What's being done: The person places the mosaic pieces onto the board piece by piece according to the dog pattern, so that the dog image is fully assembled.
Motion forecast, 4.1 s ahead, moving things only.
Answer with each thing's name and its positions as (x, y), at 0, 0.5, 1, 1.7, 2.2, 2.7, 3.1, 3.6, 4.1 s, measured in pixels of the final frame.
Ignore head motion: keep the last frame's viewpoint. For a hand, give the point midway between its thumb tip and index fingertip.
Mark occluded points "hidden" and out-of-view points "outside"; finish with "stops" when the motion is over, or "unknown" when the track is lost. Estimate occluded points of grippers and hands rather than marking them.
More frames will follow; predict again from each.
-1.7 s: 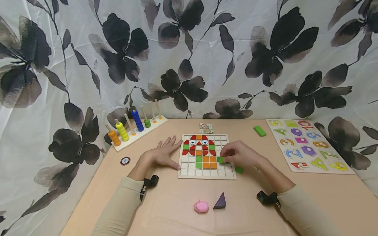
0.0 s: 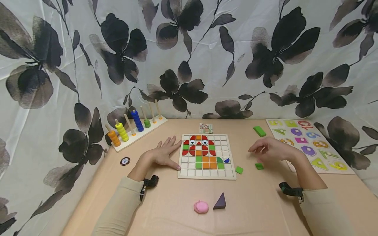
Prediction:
green square mosaic tile: (259, 167) (258, 163) (233, 150) (199, 169) (199, 173) stops
green square mosaic tile: (239, 170) (239, 170) (239, 170) (239, 170) (239, 170) (239, 170) (239, 170) (241, 168) (234, 158)
right hand: (252, 157) (256, 165) (234, 150) (197, 169) (195, 174) (208, 164) (238, 170) (239, 171) (234, 158)

